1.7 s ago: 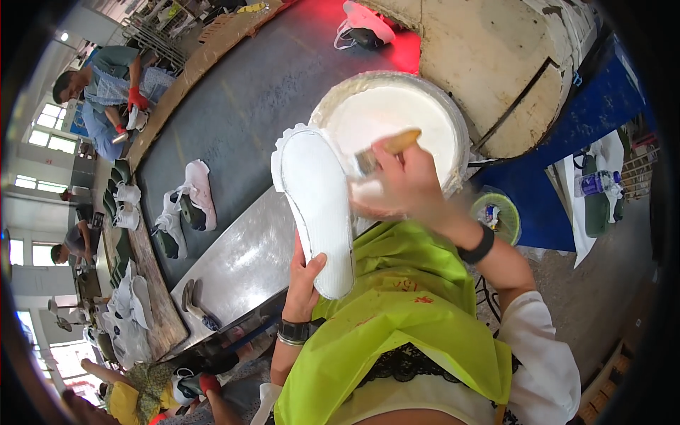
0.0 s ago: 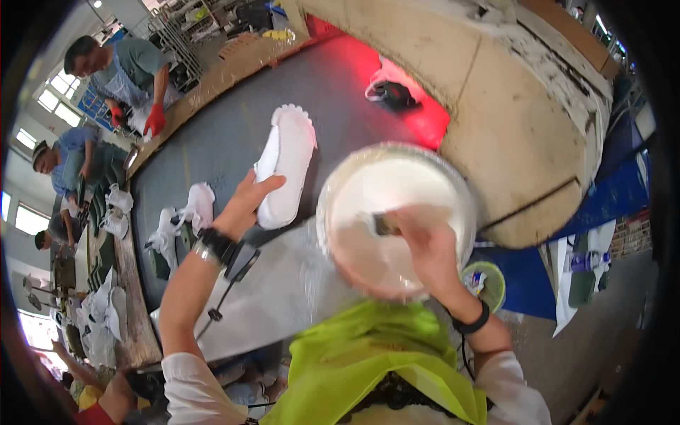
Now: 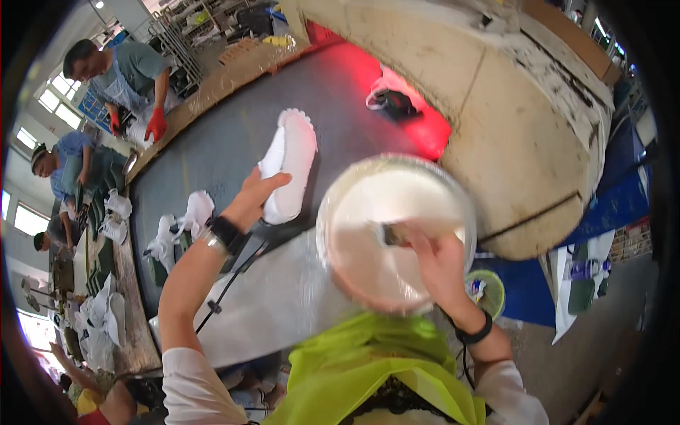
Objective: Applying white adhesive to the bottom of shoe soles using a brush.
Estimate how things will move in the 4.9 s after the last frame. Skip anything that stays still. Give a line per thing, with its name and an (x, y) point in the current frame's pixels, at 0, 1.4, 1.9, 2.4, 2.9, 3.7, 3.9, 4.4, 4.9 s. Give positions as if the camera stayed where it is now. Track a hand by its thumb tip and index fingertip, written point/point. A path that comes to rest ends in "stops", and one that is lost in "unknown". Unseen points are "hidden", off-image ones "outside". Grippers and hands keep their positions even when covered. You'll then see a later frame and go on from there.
wooden-handled glue brush: (404, 233) (441, 256) (440, 263) (394, 224) (354, 248) (340, 241) (323, 254) (287, 273) (295, 266)
white and green sneaker: (287, 167) (330, 143) stops
white and green sneaker: hidden (234, 261) (268, 297) (280, 303) (324, 307) (324, 303) (323, 304) (325, 313) (324, 312)
left hand: (290, 177)/(284, 167) (215, 267)/(227, 268) (274, 328)/(236, 296) (292, 350)/(283, 322) (333, 352)/(307, 316) (333, 347)/(304, 312) stops
right hand: (411, 231)/(406, 224) (453, 247)/(443, 238) (443, 254)/(436, 246) (392, 227)/(400, 226) (356, 241)/(352, 234) (331, 246)/(338, 240) (313, 255)/(320, 250) (284, 278)/(287, 271) (297, 274)/(290, 270)

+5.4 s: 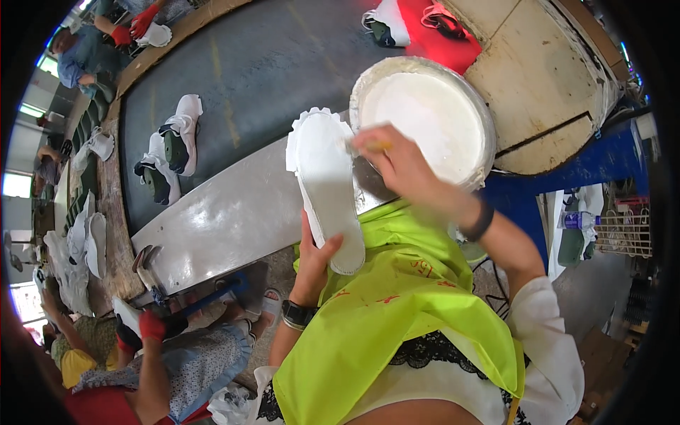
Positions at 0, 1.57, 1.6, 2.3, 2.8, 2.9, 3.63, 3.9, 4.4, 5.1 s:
wooden-handled glue brush: (370, 147) (324, 121) (325, 131) (359, 134) (363, 114) (379, 106) (463, 121) (468, 118) (535, 110) (490, 87)
white and green sneaker: (326, 189) (299, 194) (300, 194) (289, 198) (292, 172) (296, 169) (327, 28) (372, 22) (393, 23) (393, 23)
white and green sneaker: (182, 134) (182, 134) (182, 134) (182, 134) (182, 134) (182, 134) (182, 134) (182, 134) (199, 111) (210, 124)
left hand: (341, 238)/(318, 204) (315, 240)/(311, 214) (315, 239)/(311, 214) (300, 243)/(300, 223) (285, 234)/(290, 214) (284, 233)/(292, 214) (308, 57)/(312, 57) (373, 34)/(338, 30) (230, 108)/(204, 99) (216, 119)/(196, 129)
right hand: (365, 150)/(359, 143) (332, 129)/(323, 124) (328, 140)/(321, 133) (357, 137)/(350, 132) (369, 114)/(360, 105) (384, 107)/(375, 101) (468, 124)/(466, 117) (473, 119)/(469, 115) (546, 113)/(535, 108) (507, 88)/(492, 84)

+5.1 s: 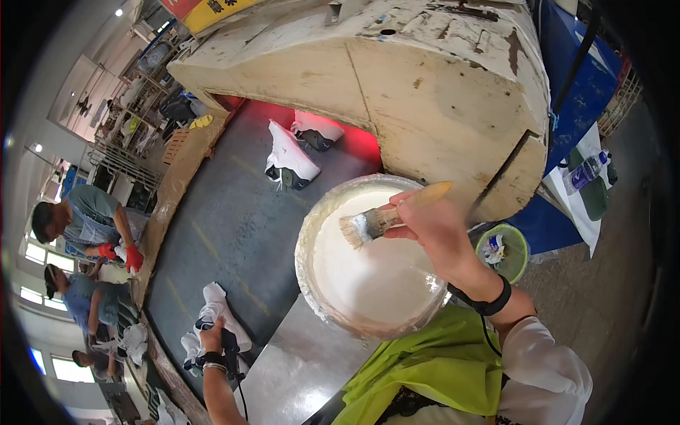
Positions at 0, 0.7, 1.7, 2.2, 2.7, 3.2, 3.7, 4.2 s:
wooden-handled glue brush: (391, 215) (402, 263) (327, 305) (342, 297) (317, 341) (285, 344) (272, 323) (264, 313)
white and green sneaker: (222, 317) (293, 371) (333, 351) (338, 352) (336, 353) (335, 361) (331, 365) (327, 365)
left hand: (222, 320)/(213, 329) (310, 394)/(288, 392) (351, 384)/(351, 364) (359, 382)/(349, 364) (362, 377)/(345, 360) (362, 375)/(345, 360) (358, 379)/(343, 361) (355, 380)/(342, 363)
right hand: (408, 201)/(394, 200) (404, 256)/(397, 251) (324, 298)/(321, 293) (333, 298)/(341, 291) (309, 343)/(309, 335) (279, 349)/(293, 338) (276, 332)/(279, 323) (262, 320)/(268, 309)

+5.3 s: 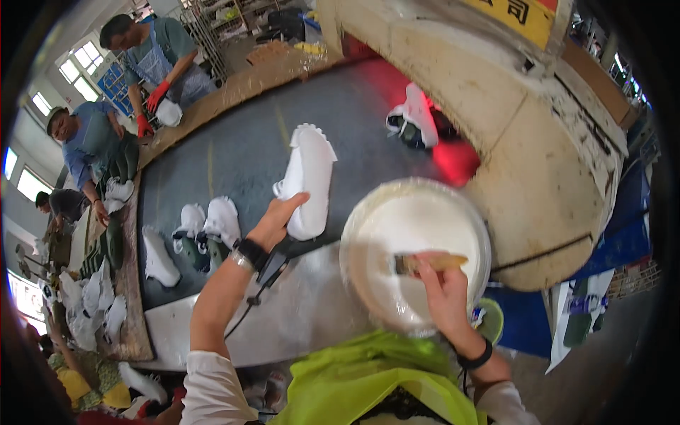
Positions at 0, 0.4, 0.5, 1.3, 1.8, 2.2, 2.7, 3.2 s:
wooden-handled glue brush: (423, 262) (441, 243) (450, 241) (445, 273) (448, 310) (433, 289) (413, 242) (413, 250)
white and green sneaker: (307, 181) (334, 138) (365, 148) stops
white and green sneaker: (221, 228) (221, 228) (221, 228) (244, 238) (270, 304) (259, 302) (264, 306) (287, 309)
left hand: (310, 197)/(312, 193) (359, 146)/(342, 151) (347, 165)/(323, 158) (247, 248)/(245, 231) (272, 313)/(241, 297) (280, 272)/(271, 251) (270, 331)/(232, 296) (287, 335)/(266, 305)
right hand: (421, 264)/(417, 256) (452, 243)/(448, 237) (454, 239)/(448, 234) (454, 270)/(447, 261) (458, 306)/(448, 295) (440, 281)/(430, 273) (409, 245)/(415, 241) (410, 246)/(406, 240)

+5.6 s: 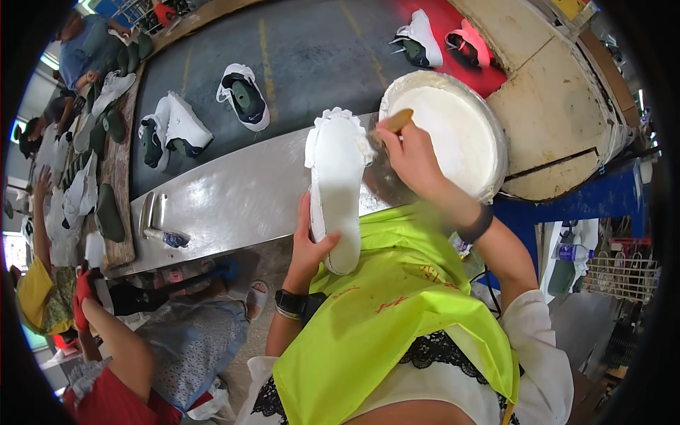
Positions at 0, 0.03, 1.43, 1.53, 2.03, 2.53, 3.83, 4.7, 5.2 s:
wooden-handled glue brush: (388, 127) (391, 135) (400, 147) (427, 135) (473, 120) (473, 130) (453, 124) (420, 160) (390, 107)
white and green sneaker: (337, 189) (338, 189) (370, 108) (408, 41) (399, 21) (421, 37) stops
white and green sneaker: (243, 97) (243, 97) (243, 97) (243, 97) (243, 97) (253, 75) (352, 163) (364, 181) (371, 191)
left hand: (338, 235)/(313, 196) (338, 234)/(313, 197) (315, 166)/(304, 138) (334, 104)/(325, 86) (402, 50)/(372, 39) (259, 119)/(227, 88) (324, 222)/(321, 200) unknown
right hand: (382, 129)/(381, 127) (386, 135)/(385, 134) (403, 149)/(398, 149) (429, 138)/(423, 136) (477, 121)/(472, 116) (480, 128)/(472, 121) (452, 120)/(450, 121) (419, 147)/(421, 152) (384, 106)/(384, 110)

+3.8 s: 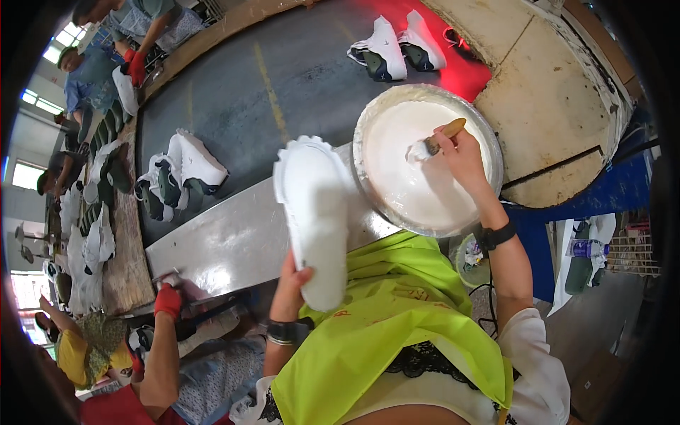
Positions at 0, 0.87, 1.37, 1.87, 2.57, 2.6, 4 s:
wooden-handled glue brush: (436, 140) (395, 195) (352, 147) (348, 143) (362, 219) (361, 235) (431, 165)
white and green sneaker: (314, 220) (337, 225) (350, 228) (351, 228) (339, 229) (339, 230) (320, 81)
right hand: (433, 137)/(432, 136) (390, 183)/(396, 185) (344, 149)/(348, 150) (343, 147)/(351, 150) (360, 207)/(354, 201) (359, 229)/(353, 223) (429, 166)/(425, 158)

